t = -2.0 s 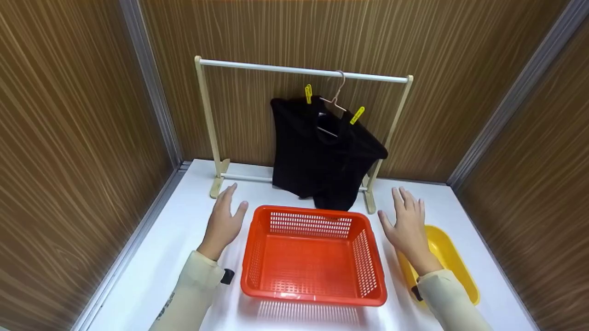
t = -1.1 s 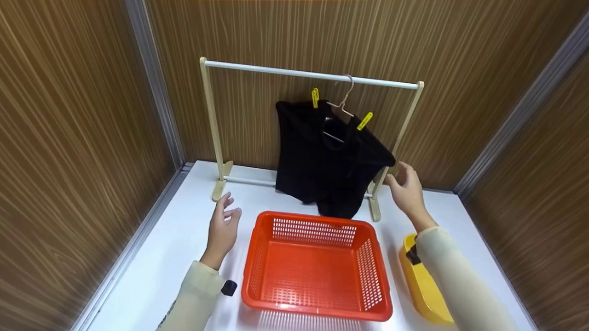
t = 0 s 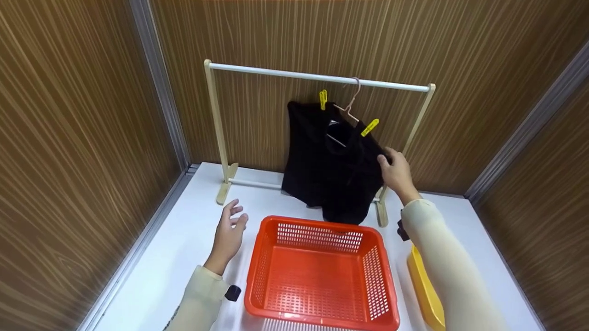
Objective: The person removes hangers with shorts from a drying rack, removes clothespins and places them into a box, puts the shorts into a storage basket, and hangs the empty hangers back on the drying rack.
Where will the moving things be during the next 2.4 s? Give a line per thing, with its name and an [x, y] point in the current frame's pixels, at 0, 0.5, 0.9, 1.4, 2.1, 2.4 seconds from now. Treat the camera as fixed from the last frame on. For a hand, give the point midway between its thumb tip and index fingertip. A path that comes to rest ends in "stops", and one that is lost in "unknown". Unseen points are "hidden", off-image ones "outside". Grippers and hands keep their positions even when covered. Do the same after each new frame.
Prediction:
black shorts: [333, 165] [334, 165] [335, 166] [337, 164] [344, 159] [346, 165]
pink clothes hanger: [347, 110] [348, 110] [348, 111] [350, 108] [362, 99] [361, 108]
yellow clothespin: [370, 127] [370, 128] [371, 126] [375, 123] [387, 116] [387, 124]
yellow clothespin: [323, 99] [325, 100] [324, 102] [325, 99] [336, 90] [333, 97]
right hand: [387, 150] [385, 155] [388, 153] [392, 150] [404, 146] [408, 153]

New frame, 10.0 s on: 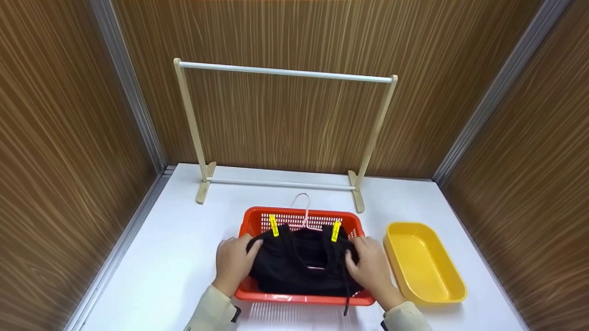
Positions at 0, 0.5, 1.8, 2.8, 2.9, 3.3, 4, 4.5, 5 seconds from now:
yellow clothespin: [336, 231] [334, 231] [333, 240] [339, 236] [339, 236] [341, 235] [340, 235] [338, 235] [333, 243]
right hand: [352, 243] [348, 228] [337, 236] [348, 231] [349, 230] [352, 227] [350, 230] [349, 230] [343, 233]

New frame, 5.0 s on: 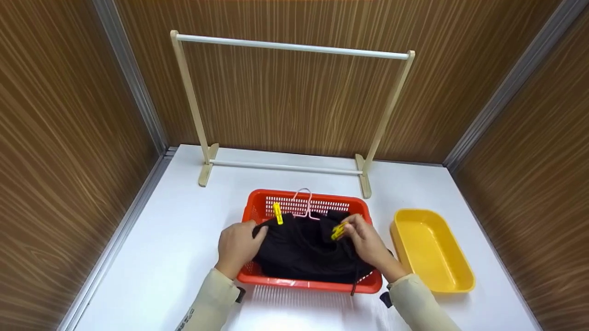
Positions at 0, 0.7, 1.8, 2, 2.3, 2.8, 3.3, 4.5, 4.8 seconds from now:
yellow clothespin: [339, 231] [349, 223] [357, 220] [356, 222] [354, 222] [354, 220] [352, 221] [357, 221] [395, 219]
right hand: [350, 221] [358, 211] [364, 220] [363, 220] [364, 219] [363, 218] [362, 219] [371, 219] [405, 215]

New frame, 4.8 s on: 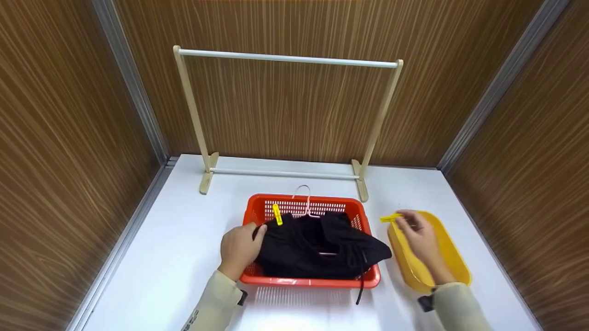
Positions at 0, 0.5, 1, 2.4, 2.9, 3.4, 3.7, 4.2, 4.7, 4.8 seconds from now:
yellow clothespin: [391, 218] [436, 231] [433, 242] [421, 253] stops
right hand: [401, 215] [432, 226] [436, 235] [421, 243] [423, 242] [427, 222] [411, 206] [354, 224] stops

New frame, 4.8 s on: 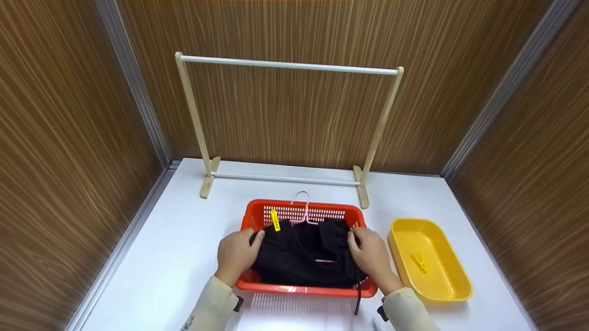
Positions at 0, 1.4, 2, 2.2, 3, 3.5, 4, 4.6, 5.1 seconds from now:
pink clothes hanger: [306, 220] [306, 220] [306, 219] [307, 218] [307, 212] stops
right hand: [354, 233] [347, 231] [268, 224] [268, 218] [284, 227] [286, 220] [292, 229] [294, 230] [290, 229]

